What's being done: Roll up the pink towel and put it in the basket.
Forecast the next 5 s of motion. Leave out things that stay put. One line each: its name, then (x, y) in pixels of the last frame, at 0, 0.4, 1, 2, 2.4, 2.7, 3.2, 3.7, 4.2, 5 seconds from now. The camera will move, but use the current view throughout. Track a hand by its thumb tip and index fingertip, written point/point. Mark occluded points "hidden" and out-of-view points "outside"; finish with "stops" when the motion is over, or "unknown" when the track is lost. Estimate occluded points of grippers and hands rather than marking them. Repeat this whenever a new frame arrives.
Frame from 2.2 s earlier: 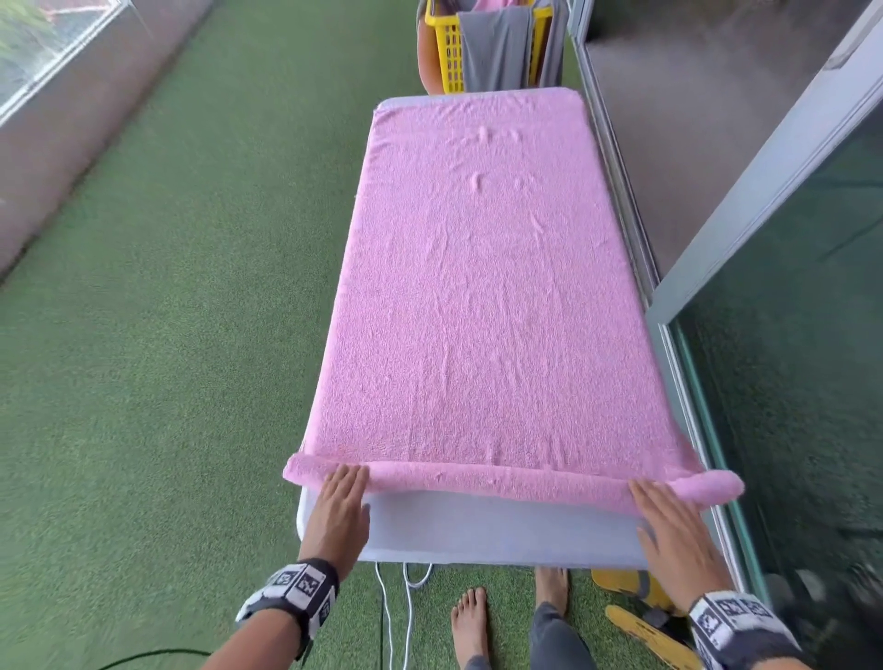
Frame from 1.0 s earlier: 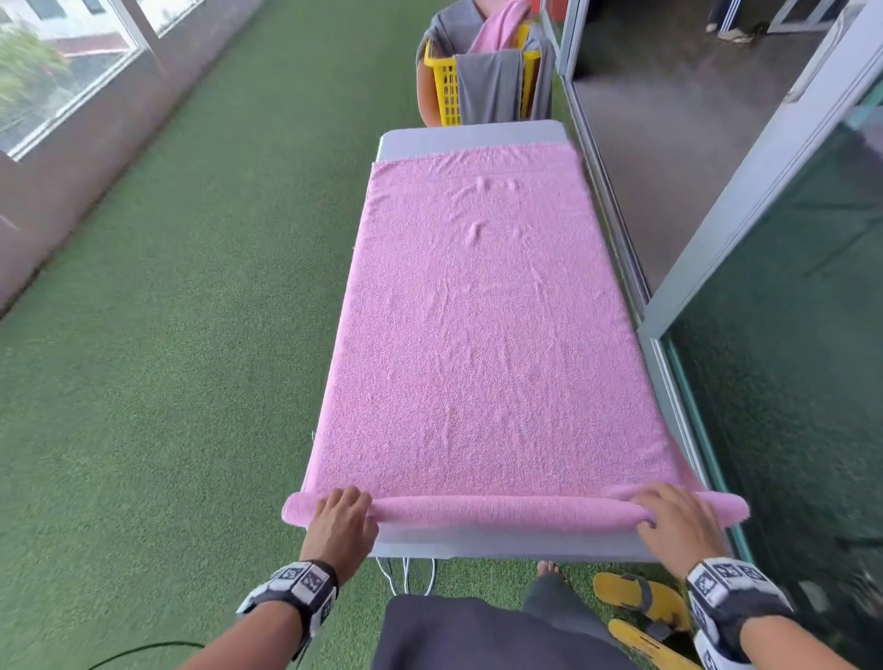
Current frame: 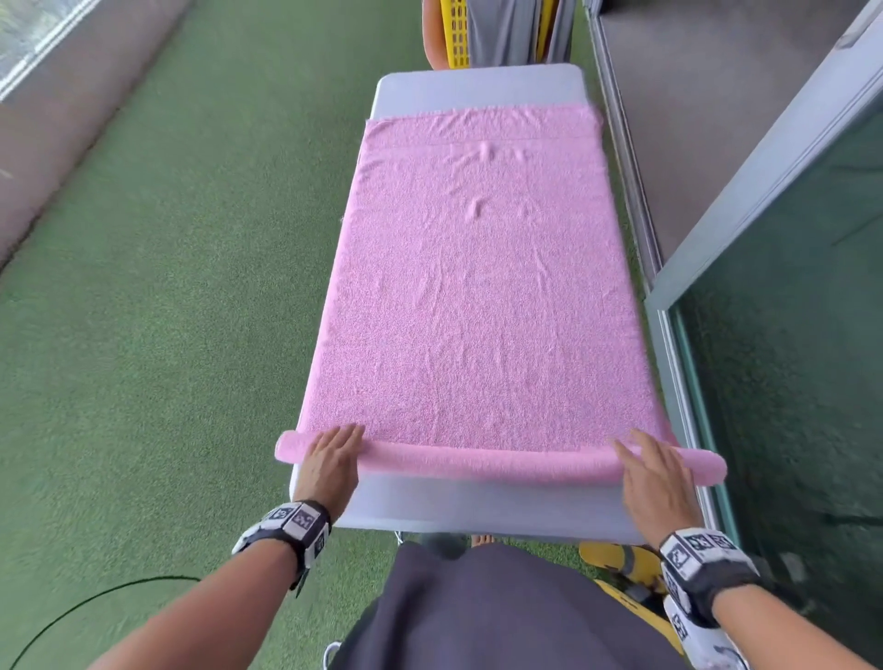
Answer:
large pink towel: (487, 293) (485, 302) (485, 292) (485, 300) (482, 291) (483, 285) (484, 275) (483, 272) (480, 287) (485, 316)
left hand: (345, 457)/(359, 440) (358, 478)/(364, 470) (361, 444)/(366, 432) (367, 461)/(368, 443) (361, 432)/(371, 431) (362, 446)/(377, 427) (363, 419)/(380, 413) (362, 428)/(383, 404) (334, 438)/(357, 425) (352, 436)/(381, 414)
right hand: (631, 482)/(616, 455) (620, 486)/(607, 464) (625, 453)/(620, 423) (603, 495)/(607, 445) (615, 438)/(596, 414) (613, 450)/(600, 433) (614, 414)/(598, 402) (615, 430)/(599, 399) (582, 450)/(568, 422) (605, 504)/(626, 462)

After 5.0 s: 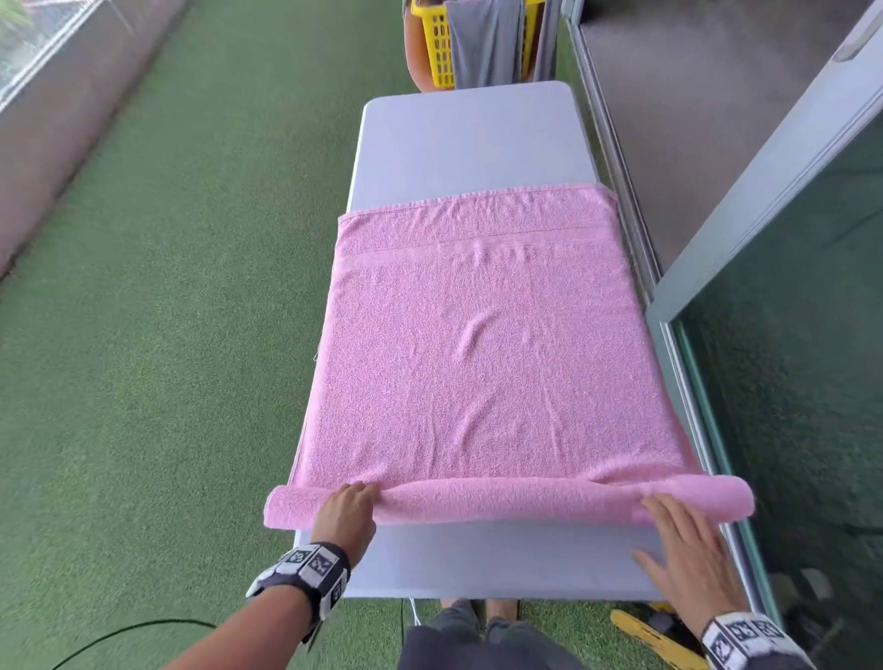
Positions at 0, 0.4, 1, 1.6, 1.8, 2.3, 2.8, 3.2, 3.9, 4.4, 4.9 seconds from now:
large pink towel: (490, 359) (489, 353) (486, 347) (488, 340) (490, 372) (492, 381) (491, 379) (489, 373) (490, 376) (494, 361) (487, 386)
left hand: (355, 500)/(384, 472) (355, 499)/(383, 476) (356, 500)/(369, 484) (353, 494)/(380, 468) (346, 530)/(373, 500) (352, 506)/(359, 500) (353, 572)/(364, 513) (355, 498)/(371, 499) (381, 468)/(384, 459) (386, 436)/(389, 408) (356, 528)/(364, 493)
right hand: (631, 561)/(650, 512) (644, 483)/(623, 470) (636, 510)/(631, 466) (636, 491)/(621, 461) (655, 552)/(630, 505) (642, 510)/(634, 498) (644, 549)/(630, 509) (638, 516)/(622, 491) (635, 493)/(613, 466) (636, 454)/(615, 425) (604, 510)/(596, 456)

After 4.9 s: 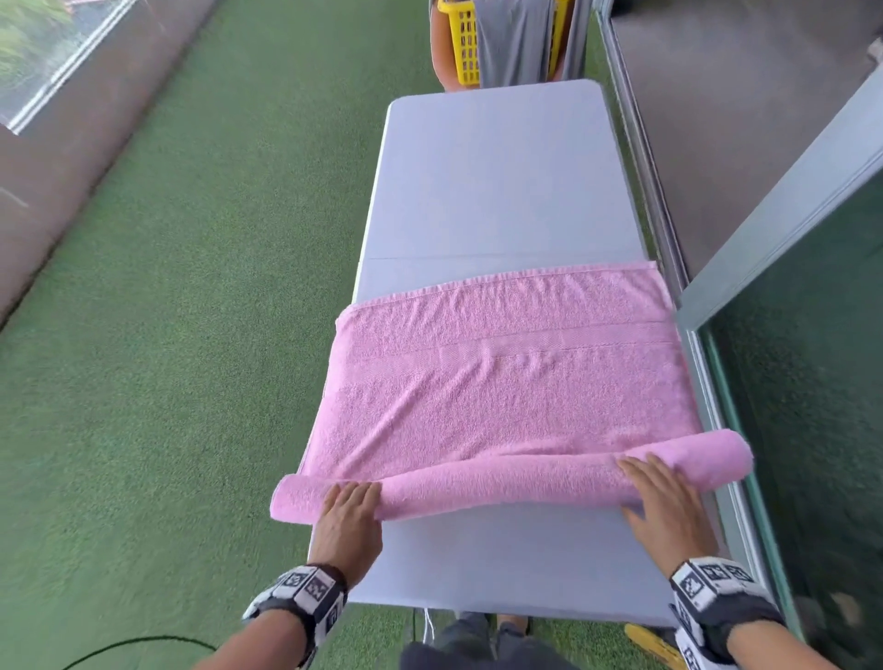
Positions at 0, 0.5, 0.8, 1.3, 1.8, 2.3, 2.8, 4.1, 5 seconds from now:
large pink towel: (508, 395) (513, 402) (513, 410) (513, 420) (514, 430) (520, 449) (520, 434) (518, 398) (536, 467)
left hand: (372, 533)/(380, 499) (406, 527)/(392, 475) (395, 479)/(384, 445) (403, 472)/(387, 438) (414, 497)/(399, 451) (408, 477)/(391, 436) (414, 464)/(409, 411) (409, 425)/(406, 382) (538, 543)/(508, 508)
right hand: (626, 529)/(618, 472) (640, 528)/(648, 463) (646, 469)/(641, 436) (636, 482)/(641, 441) (632, 503)/(635, 448) (634, 478)/(642, 436) (614, 458)/(624, 411) (572, 423)/(581, 377) (535, 494)/(592, 471)

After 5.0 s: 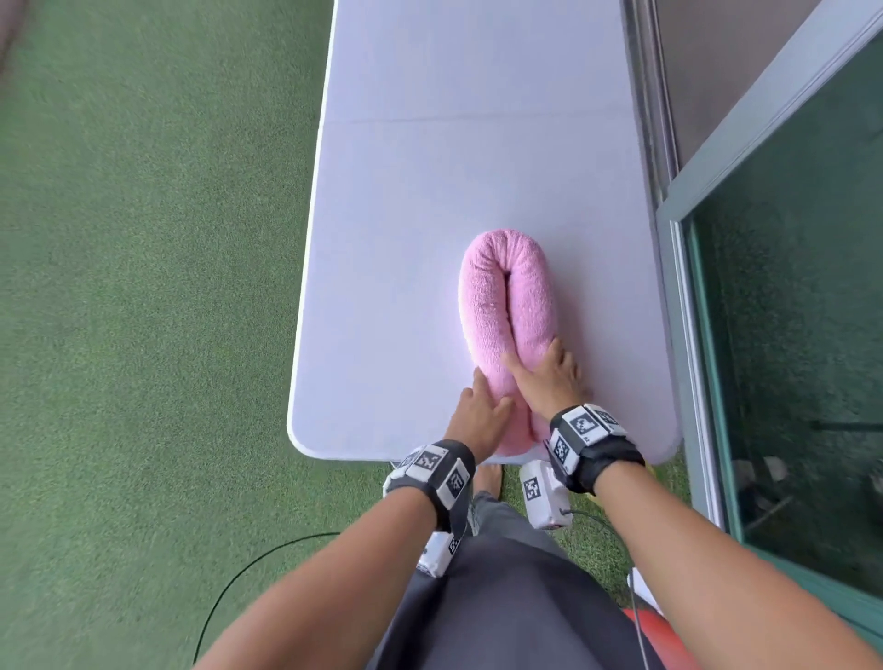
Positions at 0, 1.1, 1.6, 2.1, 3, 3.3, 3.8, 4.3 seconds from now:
large pink towel: (508, 332) (355, 331) hidden hidden hidden hidden hidden hidden
left hand: (507, 397)/(480, 372) (217, 595)/(228, 589) unknown
right hand: (505, 354)/(562, 334) (324, 361)/(359, 287) unknown

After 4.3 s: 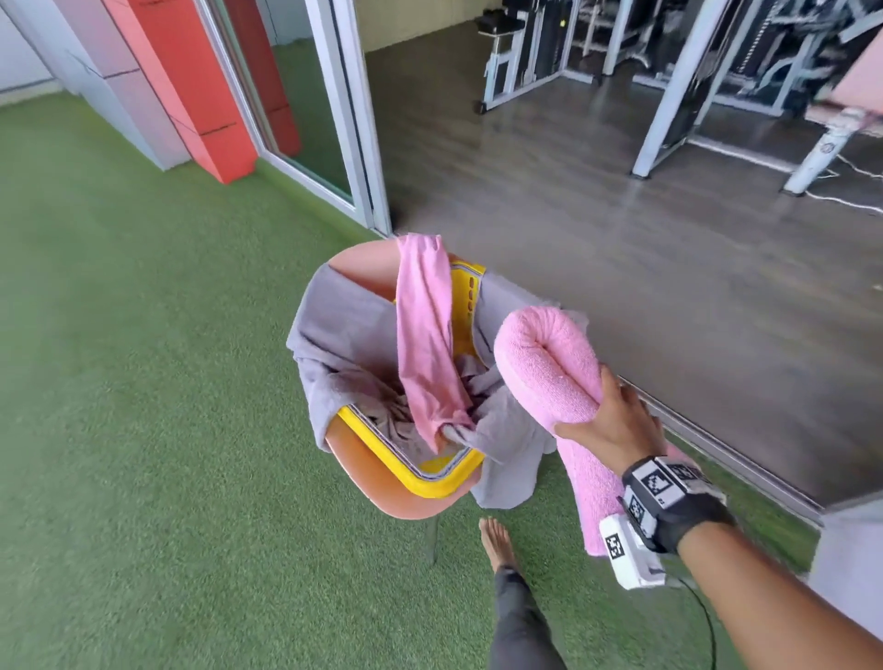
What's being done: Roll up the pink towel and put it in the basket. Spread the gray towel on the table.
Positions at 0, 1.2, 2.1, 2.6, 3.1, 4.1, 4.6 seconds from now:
gray towel: (508, 435) (508, 435) (518, 427) (519, 389) (763, 276) (710, 439) (643, 468)

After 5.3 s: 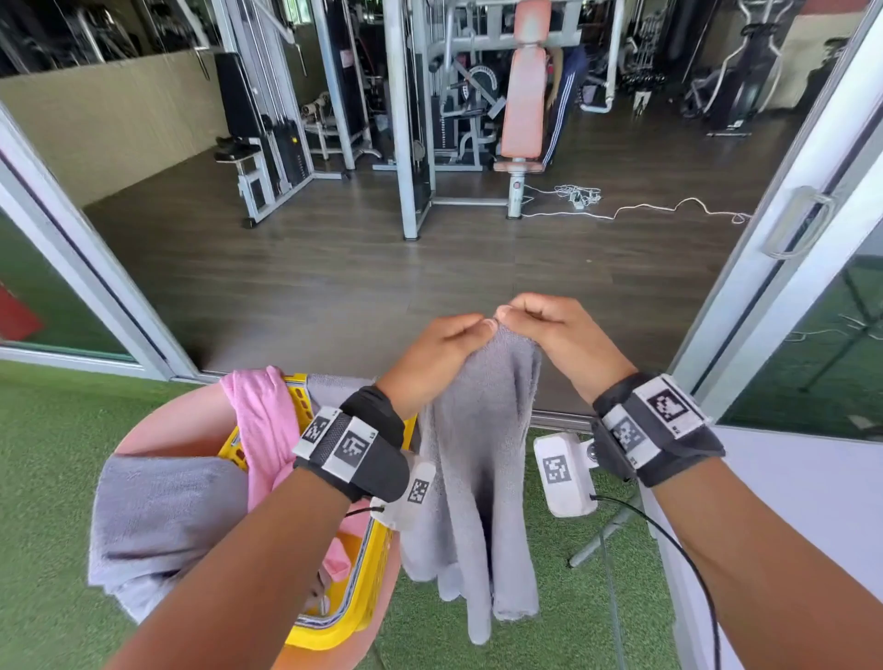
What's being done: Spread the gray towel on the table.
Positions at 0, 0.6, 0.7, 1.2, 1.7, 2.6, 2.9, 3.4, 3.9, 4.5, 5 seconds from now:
gray towel: (480, 477) (482, 471) (476, 472) (463, 474) (442, 485) (462, 461) (471, 475) (460, 461) (481, 464) (464, 458) (476, 454)
left hand: (499, 319)/(486, 348) (493, 308)/(498, 326) (482, 290)/(489, 311) (461, 288)/(474, 303) (480, 327)/(480, 348) (461, 295)/(479, 308) (478, 305)/(495, 326) (456, 277)/(462, 305) (479, 317)/(497, 340) (433, 270)/(432, 301) (475, 309)/(500, 330)
right hand: (499, 312)/(498, 330) (498, 294)/(492, 304) (495, 319)/(503, 346) (488, 342)/(515, 377) (491, 290)/(490, 317) (476, 320)/(505, 357) (488, 284)/(532, 331) (463, 351)/(489, 389) (491, 296)/(505, 340) (448, 375)/(494, 405) (469, 305)/(491, 353)

